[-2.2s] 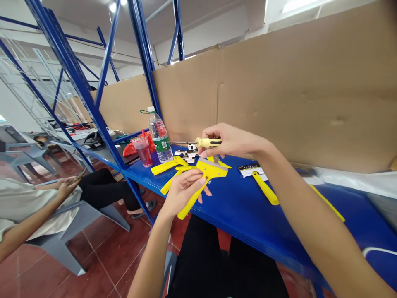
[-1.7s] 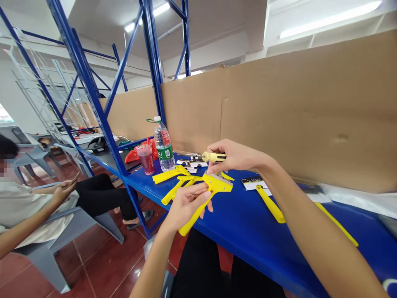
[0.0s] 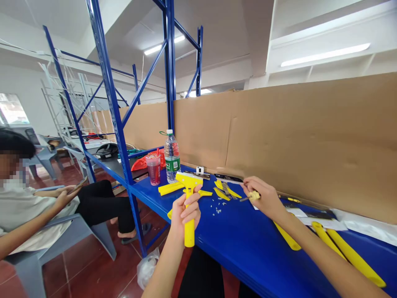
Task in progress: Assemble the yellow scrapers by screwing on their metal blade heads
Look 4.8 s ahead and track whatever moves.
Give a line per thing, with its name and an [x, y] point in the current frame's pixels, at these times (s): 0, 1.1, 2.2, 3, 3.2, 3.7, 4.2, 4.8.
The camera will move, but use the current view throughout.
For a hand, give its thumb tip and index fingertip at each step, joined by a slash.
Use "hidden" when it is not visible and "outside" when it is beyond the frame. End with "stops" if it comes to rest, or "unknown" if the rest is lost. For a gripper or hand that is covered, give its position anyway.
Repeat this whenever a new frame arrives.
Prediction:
yellow-handled screwdriver: [253, 196] [276, 195] [296, 195] [291, 194] [295, 195] [292, 194] [276, 199] [259, 204]
yellow scraper: [189, 207] [247, 190] [260, 180] [278, 206] [283, 206] [284, 205] [268, 199] [274, 193]
printed cardboard blade sleeve: hidden [255, 195] [259, 198] [249, 181] [255, 178] [254, 179] [247, 171] [257, 174]
left hand: [191, 193]/[193, 183] [222, 177]/[219, 176] [243, 171]/[240, 163] [253, 180]/[247, 178] [247, 170]/[253, 177] [249, 180]/[248, 169] [245, 173]/[243, 174] [250, 174]/[258, 174]
right hand: [244, 187]/[251, 195] [267, 204]/[274, 207] [271, 199]/[282, 201] [264, 194]/[275, 201] [265, 194]/[279, 201] [265, 194]/[280, 202] unknown

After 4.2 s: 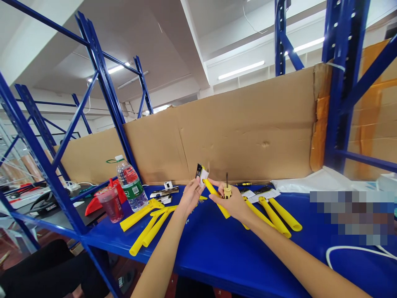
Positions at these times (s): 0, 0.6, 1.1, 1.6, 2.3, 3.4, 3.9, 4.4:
yellow-handled screwdriver: [225, 192] [216, 201] [223, 189] [218, 196] [224, 196] [228, 200] [226, 196] [218, 201]
yellow scraper: [215, 195] [213, 189] [203, 193] [204, 199] [225, 218] [240, 220] stops
printed cardboard blade sleeve: [202, 175] [206, 175] [191, 171] [191, 183] [213, 201] hidden hidden hidden
left hand: [200, 177]/[200, 178] [198, 177]/[208, 175] [193, 174]/[198, 175] [190, 178]/[199, 175] [213, 198]/[212, 190] [204, 191]/[205, 189] [197, 190]/[198, 189] [163, 219]/[159, 212]

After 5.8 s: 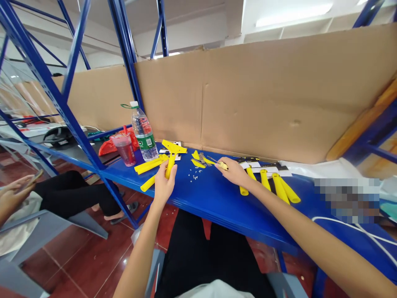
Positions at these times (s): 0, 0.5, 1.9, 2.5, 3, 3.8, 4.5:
yellow-handled screwdriver: [223, 166] [204, 154] [204, 149] [202, 152] [201, 156] [212, 152] [221, 122]
yellow scraper: [171, 160] [173, 162] [197, 184] [195, 188] [194, 190] [181, 184] [189, 188]
metal scraper blade: hidden [201, 156] [196, 158] [196, 162] [196, 166] [181, 161] [192, 165]
yellow plastic clamp plate: hidden hidden hidden hidden hidden [212, 160] [209, 135]
left hand: [175, 165]/[173, 162] [177, 167]/[175, 163] [202, 171]/[199, 169] [200, 167]/[198, 173] [197, 165]/[199, 178] [180, 159]/[183, 173] [195, 163]/[193, 175]
right hand: [216, 164]/[218, 167] [200, 161]/[205, 159] [201, 159]/[211, 158] [199, 163]/[211, 161] [198, 167]/[211, 164] [212, 159]/[213, 158] [207, 137]/[217, 130]

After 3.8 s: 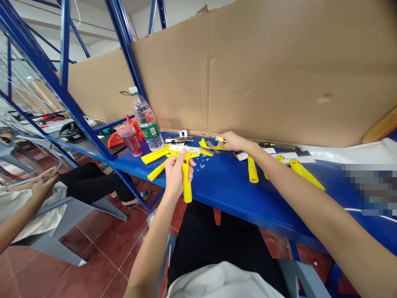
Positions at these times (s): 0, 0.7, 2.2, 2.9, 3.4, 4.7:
yellow-handled screwdriver: [220, 139] [229, 103] [200, 139] [200, 146] [205, 145] [201, 144]
yellow scraper: [185, 173] [194, 178] [192, 176] [194, 176] [193, 175] [196, 178]
metal scraper blade: [184, 149] [197, 153] hidden hidden hidden hidden
yellow plastic clamp plate: [220, 148] [215, 119] [187, 151] [187, 154] [190, 153] [194, 156]
left hand: [184, 147]/[188, 162] [200, 151]/[199, 164] [193, 154]/[194, 161] [198, 153]/[200, 161] [199, 153]/[198, 159] [205, 157]/[202, 160]
right hand: [220, 147]/[220, 145] [213, 121]/[225, 113] [197, 150]/[204, 149] [198, 158]/[206, 152] [207, 157]/[213, 149] [202, 157]/[211, 151]

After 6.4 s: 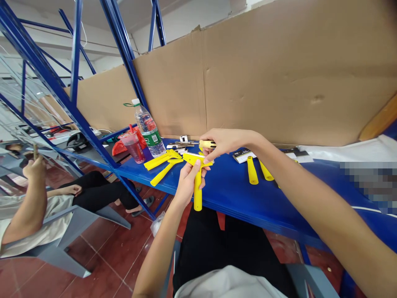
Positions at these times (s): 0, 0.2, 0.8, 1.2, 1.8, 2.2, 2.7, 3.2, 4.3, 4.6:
yellow-handled screwdriver: [205, 144] [205, 144] [207, 142] [205, 140] [203, 138] [203, 137] [206, 137] [205, 133] [204, 138] [205, 138]
right hand: [205, 164]/[211, 152] [207, 162]/[210, 152] [211, 159]/[213, 151] [207, 158]/[208, 150] [202, 156]/[205, 149] [203, 155]/[205, 149] [206, 154]/[208, 148] [203, 152]/[207, 146] [204, 156]/[206, 149] [205, 156]/[207, 151]

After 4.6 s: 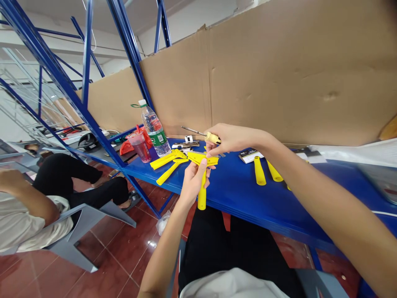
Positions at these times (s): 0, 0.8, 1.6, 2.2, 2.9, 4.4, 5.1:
yellow-handled screwdriver: [212, 137] [212, 139] [213, 139] [213, 139] [218, 134] [236, 161] [236, 164]
yellow scraper: [202, 180] [204, 181] [204, 181] [204, 180] [189, 173] [206, 181] [206, 179]
metal scraper blade: hidden hidden hidden [200, 153] [182, 148] hidden hidden
yellow plastic clamp plate: [203, 158] [204, 159] [205, 159] [205, 159] [183, 153] [207, 160] [207, 159]
left hand: [209, 157]/[209, 166] [209, 159]/[211, 165] [213, 161]/[210, 166] [209, 160]/[210, 164] [187, 153]/[187, 155] [211, 161]/[209, 163] [210, 160]/[210, 162]
right hand: [211, 156]/[213, 150] [213, 158]/[215, 152] [212, 159]/[214, 153] [212, 158]/[214, 152] [208, 144]/[222, 147] [231, 169]/[230, 167] [232, 172]/[234, 171]

